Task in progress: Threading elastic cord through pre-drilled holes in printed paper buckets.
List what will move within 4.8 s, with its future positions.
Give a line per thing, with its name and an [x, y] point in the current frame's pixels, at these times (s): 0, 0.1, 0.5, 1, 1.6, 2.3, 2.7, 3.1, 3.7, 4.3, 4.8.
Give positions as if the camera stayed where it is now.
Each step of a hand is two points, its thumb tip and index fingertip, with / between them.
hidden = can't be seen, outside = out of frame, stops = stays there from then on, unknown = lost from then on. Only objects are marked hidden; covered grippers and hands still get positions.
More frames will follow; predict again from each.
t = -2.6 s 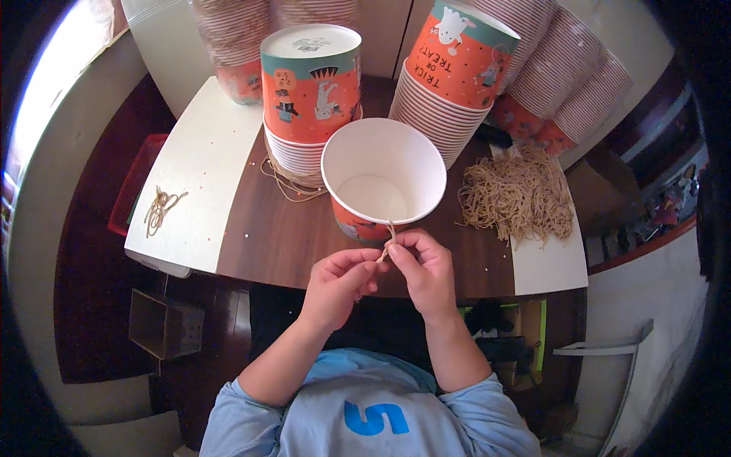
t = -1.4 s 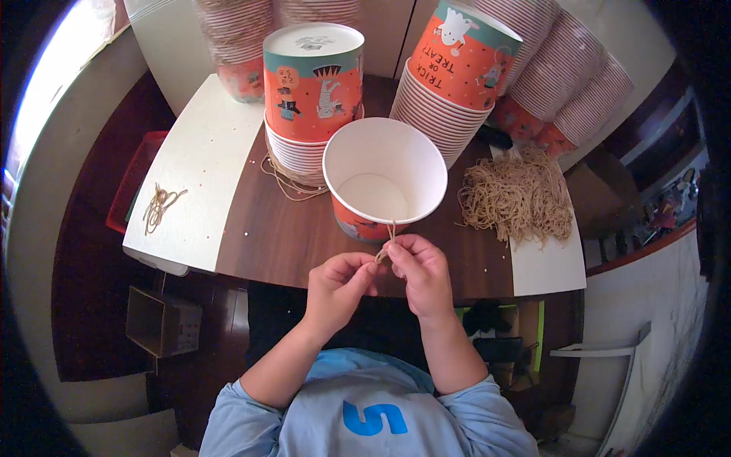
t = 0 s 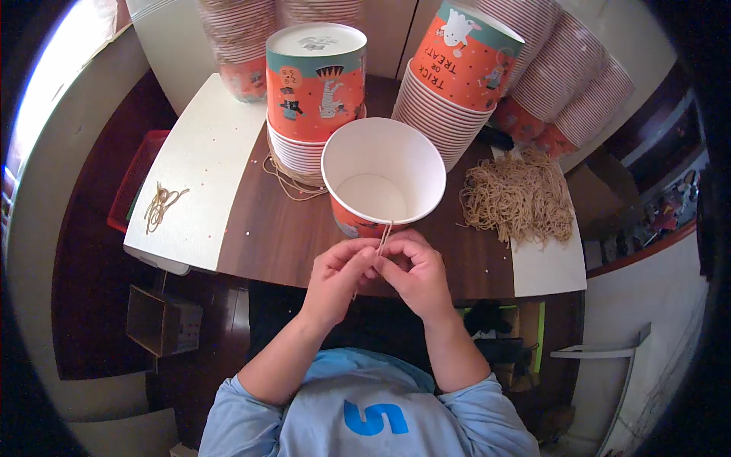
orange printed paper bucket: [383, 181] [384, 181] [402, 183] [401, 183] [401, 184] [401, 185] [401, 185] [401, 185] [398, 185] [391, 224] [422, 221]
tan elastic cord: [382, 246] [383, 245] [382, 243] [379, 248] [381, 255] [379, 255] [378, 254] [376, 256] [368, 261] [382, 279] [377, 264]
left hand: [372, 255]/[378, 246] [379, 254]/[381, 247] [382, 245]/[383, 247] [378, 240]/[379, 242] [371, 275]/[378, 264] [371, 275]/[376, 277] [370, 275]/[373, 278] [370, 279]/[373, 281] [354, 315]/[363, 315] [299, 337]/[315, 336] [346, 264]/[346, 271]
right hand: [378, 258]/[381, 253] [378, 260]/[381, 255] [374, 268]/[375, 262] [381, 268]/[374, 259] [385, 256]/[376, 258] [381, 253]/[378, 255] [383, 252]/[379, 254] [381, 249]/[379, 252] [367, 287]/[361, 278] [447, 255]/[449, 249] [422, 293]/[425, 191]

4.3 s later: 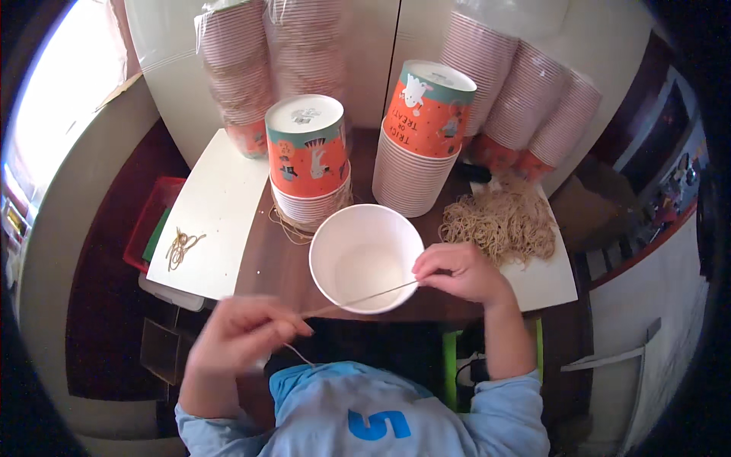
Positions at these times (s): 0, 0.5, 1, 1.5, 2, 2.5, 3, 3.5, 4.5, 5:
orange printed paper bucket: [367, 258] [395, 255] [395, 255] [395, 255] [395, 255] [389, 263] [368, 294] [366, 304] [370, 308] [385, 281]
tan elastic cord: [360, 299] [354, 287] [383, 286] [394, 285] [414, 284] [428, 268] [410, 340] [406, 353] [410, 356] [435, 294]
left hand: [297, 338]/[308, 339] [330, 287]/[332, 294] [352, 295]/[371, 317] [363, 337]/[368, 342] [369, 333]/[369, 333] [337, 257]/[333, 244] [325, 264]/[333, 255] [330, 264]/[332, 261] [343, 265]/[334, 265] [337, 266]/[331, 267]
right hand: [419, 281]/[419, 276] [389, 308]/[386, 232] [401, 275]/[401, 272] [375, 343]/[364, 294] [386, 331]/[389, 323] [424, 248]/[426, 247] [413, 294]/[417, 292] [410, 308]/[414, 306] [415, 307]/[419, 307] [420, 256]/[421, 254]

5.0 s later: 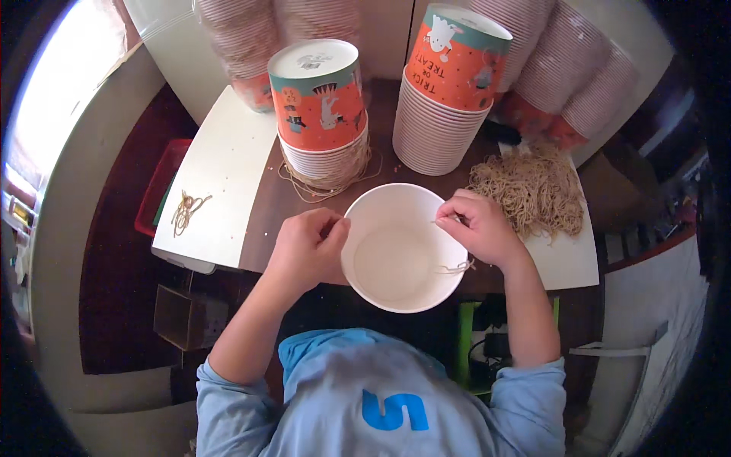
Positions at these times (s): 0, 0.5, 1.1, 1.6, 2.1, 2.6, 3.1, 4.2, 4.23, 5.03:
orange printed paper bucket: [403, 248] [404, 248] [406, 240] [407, 240] [414, 231] [406, 243] [406, 246] [398, 205] [395, 205] [371, 201]
tan elastic cord: [458, 265] [463, 268] [374, 221] [359, 220] [366, 228] [368, 270] [353, 253] [374, 261] [371, 261] [364, 234]
left hand: [350, 229]/[343, 229] [366, 228]/[340, 222] [339, 226]/[342, 218] [340, 228]/[344, 216] [348, 238]/[346, 236] [338, 260]/[346, 264] [344, 257]/[353, 256] [365, 273]/[363, 270] [364, 274]/[362, 270] [357, 281]/[355, 270]
right hand: [443, 221]/[445, 219] [442, 225]/[446, 221] [368, 227]/[370, 225] [366, 222]/[369, 222] [369, 226]/[370, 223] [385, 274]/[401, 266] [396, 243]/[399, 231] [390, 274]/[390, 266] [387, 274]/[386, 265] [374, 265]/[358, 262]

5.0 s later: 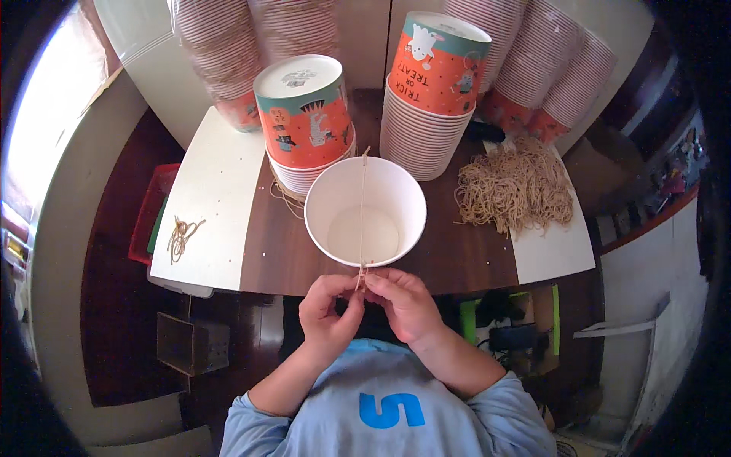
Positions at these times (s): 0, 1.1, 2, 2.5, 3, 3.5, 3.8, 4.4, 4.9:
tan elastic cord: [362, 247] [361, 251] [361, 252] [357, 253] [355, 254] [361, 254] [362, 253] [347, 262] [349, 259]
left hand: [360, 293]/[357, 283] [347, 283]/[346, 280] [356, 289]/[353, 284] [355, 289]/[352, 284] [354, 293]/[348, 288] [358, 295]/[354, 289] [358, 293]/[354, 291] [346, 287]/[346, 284] [353, 303]/[348, 298]
right hand: [375, 276]/[359, 275] [376, 270]/[362, 267] [373, 289]/[375, 283] [369, 290]/[366, 283] [366, 287]/[359, 283] [372, 280]/[363, 280] [370, 274]/[358, 276] [378, 271]/[382, 267] [363, 300]/[360, 287]

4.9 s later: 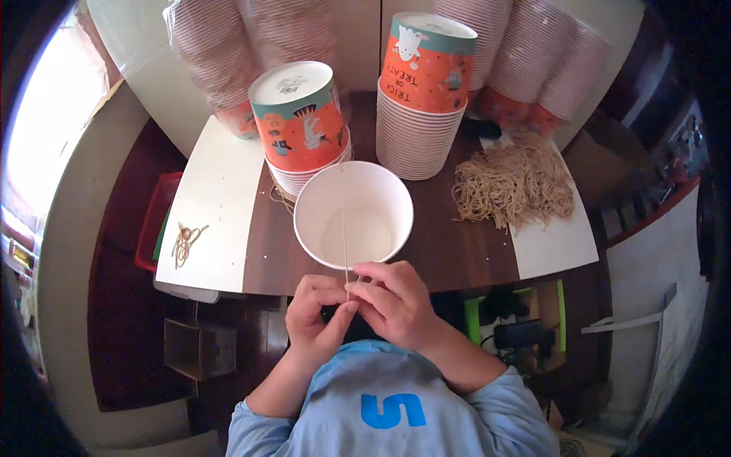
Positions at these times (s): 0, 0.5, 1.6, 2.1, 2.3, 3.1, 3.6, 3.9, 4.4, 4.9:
orange printed paper bucket: [353, 217] [350, 222] [252, 114] [301, 106] [304, 114] stops
orange printed paper bucket: [427, 63] [427, 63] [427, 63] [427, 63] [427, 63] [425, 65] outside [519, 52] [350, 249] [354, 231]
tan elastic cord: [346, 257] [317, 264] hidden hidden hidden hidden hidden hidden hidden hidden
left hand: [351, 301]/[346, 295] [298, 276]/[298, 278] [256, 155]/[157, 105] [303, 128]/[248, 90] [314, 172]/[268, 134] [331, 238]/[311, 208] [331, 236]/[313, 211] [328, 237]/[313, 213] [299, 252]/[302, 223] [306, 253]/[291, 225]
right hand: [361, 298]/[357, 284] [366, 279]/[369, 274] [357, 154]/[332, 63] [326, 107]/[343, 75] [342, 141]/[354, 107] [439, 53]/[450, 40] outside [601, 113]/[602, 97] [447, 227]/[449, 223] [451, 234]/[451, 229]

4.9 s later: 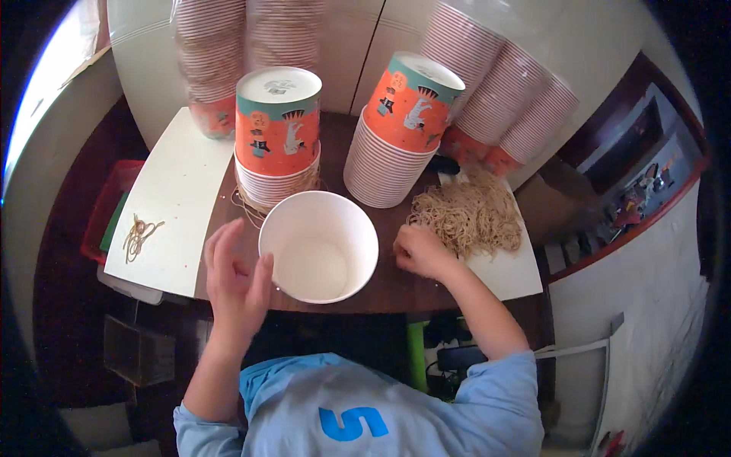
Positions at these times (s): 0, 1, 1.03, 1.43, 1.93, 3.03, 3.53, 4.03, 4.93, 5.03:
orange printed paper bucket: [318, 247] [318, 247] [318, 247] [318, 247] [318, 247] [318, 247] [318, 247] [306, 265] [324, 284] [328, 284]
tan elastic cord: hidden [404, 281] [404, 281] [376, 308] [377, 293] [385, 293] [382, 282] [364, 245] [378, 260] [380, 258]
left hand: [266, 263]/[253, 233] [345, 326]/[351, 325] [346, 327]/[351, 326] [301, 338]/[305, 348] [315, 346]/[319, 351] [320, 353]/[319, 348] [278, 280]/[269, 251] [261, 239]/[268, 229] [293, 241]/[285, 235] [292, 246]/[286, 234]
right hand: [402, 258]/[403, 253] [365, 329]/[360, 317] [364, 330]/[360, 319] [443, 251]/[441, 246] [325, 365]/[309, 325] [335, 350]/[335, 344] [376, 286]/[381, 284] [356, 250]/[359, 249] [369, 263]/[373, 260] [371, 260]/[373, 258]

